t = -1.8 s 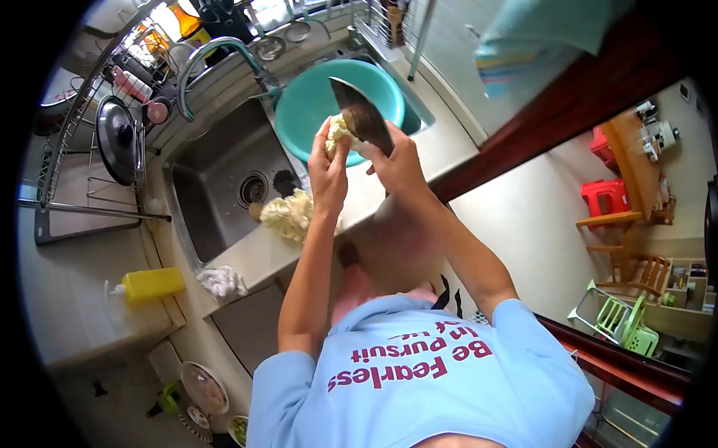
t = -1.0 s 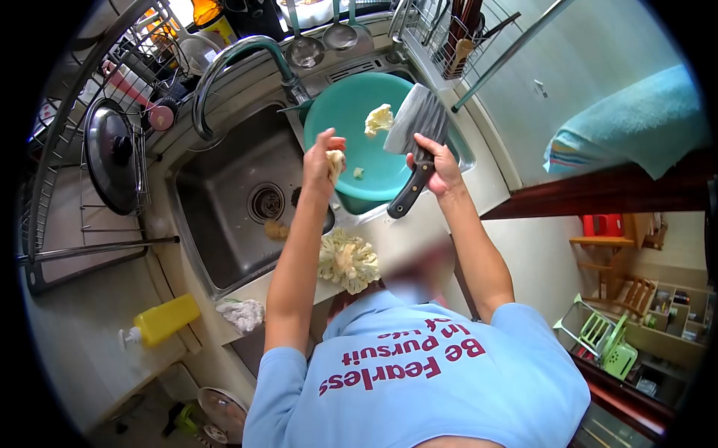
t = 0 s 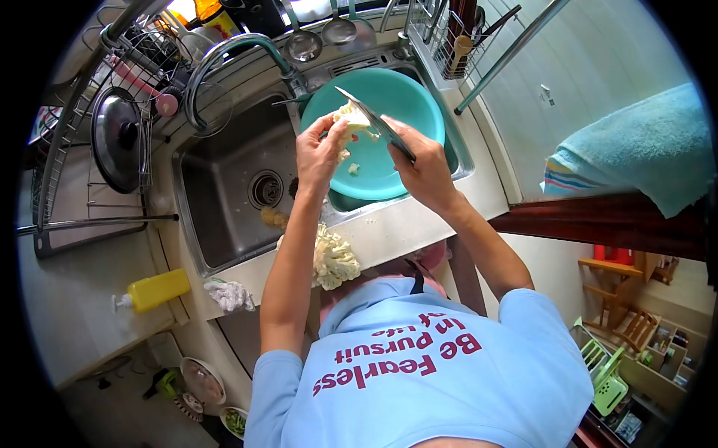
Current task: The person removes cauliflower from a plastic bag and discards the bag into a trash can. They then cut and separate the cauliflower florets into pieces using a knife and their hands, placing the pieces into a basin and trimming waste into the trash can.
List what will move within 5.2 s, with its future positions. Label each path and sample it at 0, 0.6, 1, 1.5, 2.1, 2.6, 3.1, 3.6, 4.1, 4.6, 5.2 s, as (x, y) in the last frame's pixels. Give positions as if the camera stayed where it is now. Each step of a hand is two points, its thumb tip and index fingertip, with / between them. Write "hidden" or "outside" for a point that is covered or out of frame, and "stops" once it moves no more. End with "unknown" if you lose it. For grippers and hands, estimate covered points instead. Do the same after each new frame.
cleaver with black handle: (381, 128) (386, 126) (394, 136) (399, 125) (417, 136) (389, 135) (401, 118) (402, 127) (401, 124) (390, 134) (394, 125)
slender cauliflower floret: (351, 121) (358, 125) (363, 138) (355, 145) (366, 132) (363, 133) (353, 144) (357, 141) (359, 151) (361, 148) (370, 145)
left hand: (345, 121)/(347, 115) (350, 132)/(351, 122) (358, 137)/(367, 133) (357, 141)/(345, 125) (362, 130)/(367, 126) (363, 131)/(366, 124) (350, 132)/(349, 128) (352, 123)/(358, 120) (362, 139)/(367, 136) (355, 130)/(362, 125) (361, 131)/(362, 126)
right hand: (392, 147)/(383, 121) (396, 149)/(387, 124) (395, 151)/(389, 137) (394, 134)/(393, 126) (419, 134)/(414, 130) (406, 150)/(390, 128) (399, 127)/(394, 119) (398, 137)/(394, 133) (399, 137)/(392, 129) (394, 154)/(387, 134) (396, 144)/(391, 126)

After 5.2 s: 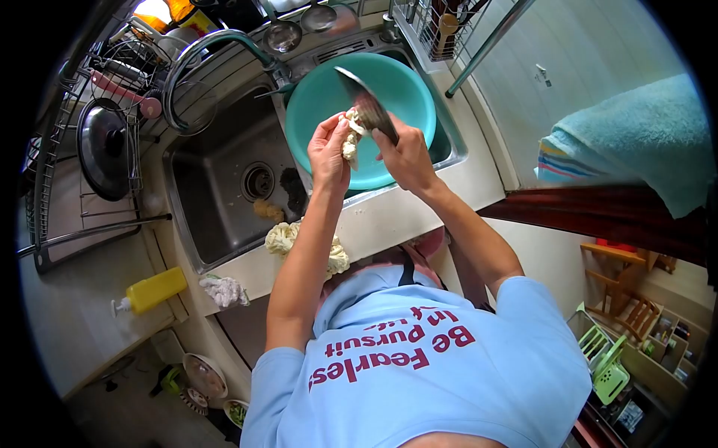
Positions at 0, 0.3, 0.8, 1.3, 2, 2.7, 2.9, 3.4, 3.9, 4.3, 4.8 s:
cleaver with black handle: (374, 112) (386, 116) (374, 122) (367, 122) (367, 118) (356, 120) (354, 114) (363, 106) (383, 109) (379, 125) (379, 121)
slender cauliflower floret: (352, 134) (340, 145) (334, 118) (352, 123) (333, 116) (341, 118) (348, 119) (354, 125) (342, 117) (361, 115) (379, 103)
left hand: (342, 120)/(343, 115) (318, 114)/(335, 124) (336, 123)/(331, 107) (351, 128)/(350, 110) (322, 115)/(322, 105) (333, 115)/(335, 107) (339, 116)/(342, 110) (350, 126)/(352, 117) (335, 116)/(337, 108) (359, 120)/(358, 107) (345, 122)/(338, 107)
right hand: (376, 132)/(370, 114) (382, 125)/(378, 120) (383, 144)/(374, 125) (381, 142)/(368, 118) (374, 139)/(368, 117) (366, 139)/(358, 116) (364, 130)/(358, 107) (368, 121)/(363, 106) (385, 113)/(381, 94) (367, 121)/(364, 119) (383, 102)/(373, 110)

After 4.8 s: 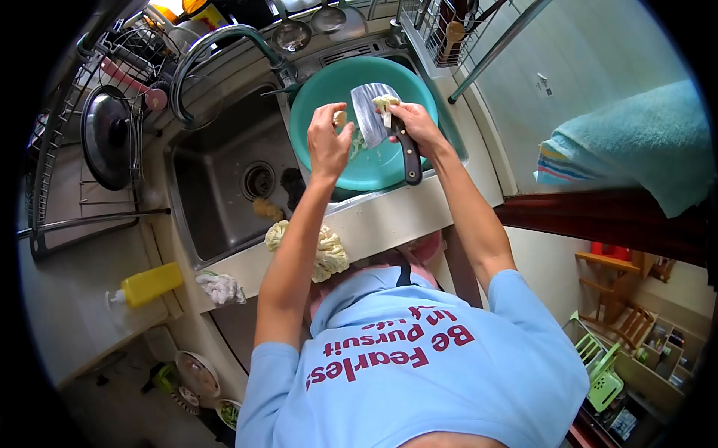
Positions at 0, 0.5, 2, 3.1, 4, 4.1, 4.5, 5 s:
cleaver with black handle: (384, 123) (389, 120) (292, 272) (278, 248) (337, 217) (342, 209) (290, 196) (252, 192)
cauliflower head: (312, 250) (312, 250) (306, 259) (323, 253) (335, 250) stops
round cauliflower floret: hidden hidden (286, 250) (280, 261) (250, 221) (257, 209) (284, 170) (249, 194)
left hand: (351, 122)/(346, 107) (374, 111)/(367, 110) (293, 257)/(284, 241) (280, 266)/(280, 257) (246, 235)/(239, 204) (255, 223)/(247, 190) (291, 172)/(270, 161) (262, 186)/(239, 175)
right hand: (389, 105)/(379, 113) (389, 103)/(380, 107) (314, 292)/(297, 270) (285, 264)/(281, 250) (341, 223)/(344, 219) (339, 225)/(342, 213) (336, 213)/(295, 189) (289, 206)/(246, 179)

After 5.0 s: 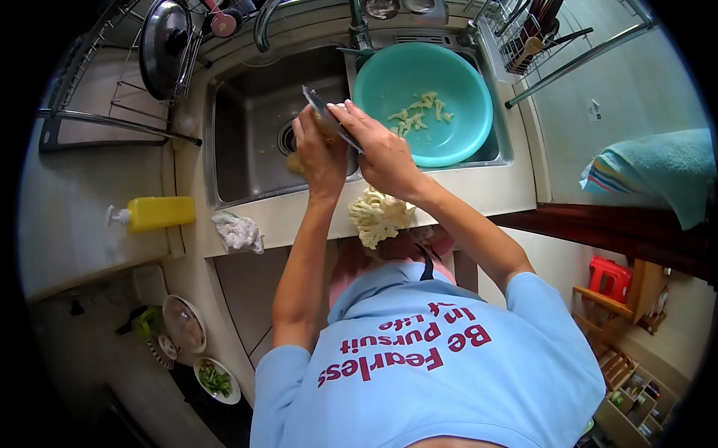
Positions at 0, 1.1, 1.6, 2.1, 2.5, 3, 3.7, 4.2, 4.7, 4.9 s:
cleaver with black handle: (334, 121) (261, 98) (363, 92) (381, 101) (307, 145) (285, 137) (268, 140) (271, 118) (280, 141) (272, 138)
round cauliflower floret: (323, 125) (246, 134) (300, 101) (325, 94) (272, 123) (270, 123) (262, 139) (250, 147) (252, 133) (251, 133)
left hand: (340, 122)/(319, 105) (233, 131)/(251, 127) (308, 121)/(289, 81) (318, 107)/(317, 76) (253, 121)/(274, 113) (252, 128)/(272, 123) (248, 138)/(264, 135) (248, 143)/(252, 137) (258, 139)/(249, 134) (257, 140)/(248, 136)
right hand: (365, 147)/(336, 104) (273, 121)/(253, 99) (358, 112)/(359, 111) (378, 122)/(373, 115) (335, 150)/(303, 132) (305, 143)/(284, 124) (279, 145)/(265, 135) (286, 126)/(270, 119) (301, 147)/(277, 132) (296, 148)/(276, 134)

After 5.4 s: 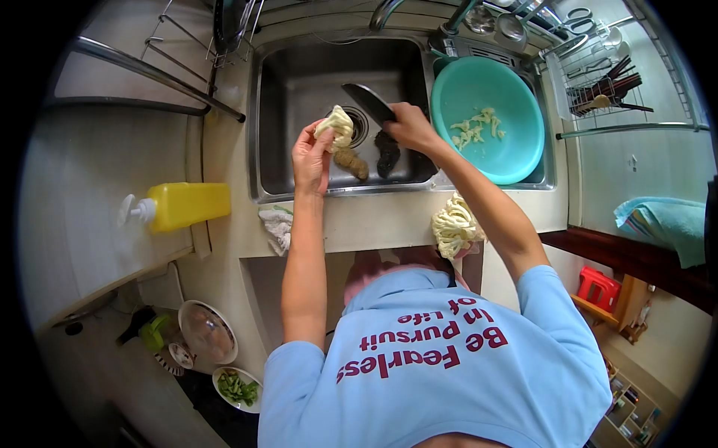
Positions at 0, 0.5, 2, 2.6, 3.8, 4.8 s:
cleaver with black handle: (372, 105) (415, 125) (379, 135) (371, 118) (486, 128) (554, 140)
round cauliflower floret: (334, 128) (351, 118) (341, 134) (342, 139) (441, 112) (501, 127)
left hand: (331, 131)/(326, 119) (333, 122)/(340, 111) (332, 134)/(334, 132) (333, 140)/(342, 137) (441, 107)/(442, 102) (503, 124)/(497, 113)
right hand: (389, 124)/(384, 119) (442, 138)/(419, 114) (394, 142)/(372, 130) (379, 131)/(377, 128) (493, 150)/(485, 128) (551, 146)/(547, 139)

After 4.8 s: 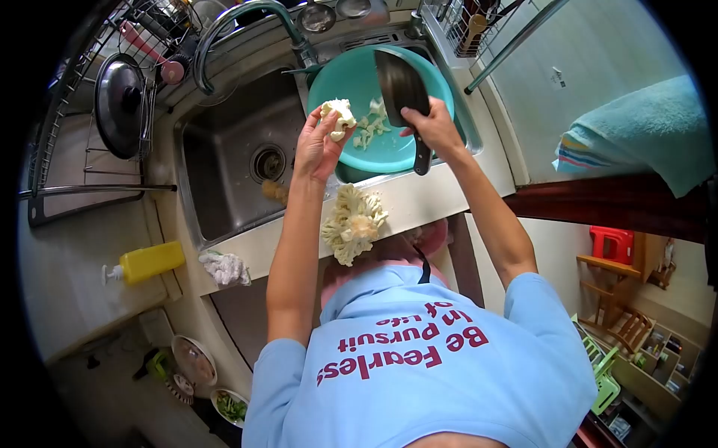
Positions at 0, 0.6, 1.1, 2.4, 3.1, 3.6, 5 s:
cleaver with black handle: (404, 99) (379, 105) (416, 90) (387, 97) (423, 96) (419, 90) (415, 94)
round cauliflower floret: (338, 118) (354, 109) (341, 115) (367, 108) (339, 99) (359, 90) (368, 99)
left hand: (332, 114)/(332, 105) (348, 98)/(349, 93) (334, 104)/(339, 99) (356, 97)/(360, 85) (352, 86)/(348, 80) (361, 87)/(361, 82) (353, 82)/(363, 83)
right hand: (401, 108)/(397, 102) (393, 128)/(381, 106) (411, 94)/(405, 92) (384, 109)/(379, 104) (419, 96)/(415, 90) (418, 109)/(414, 103) (414, 106)/(416, 79)

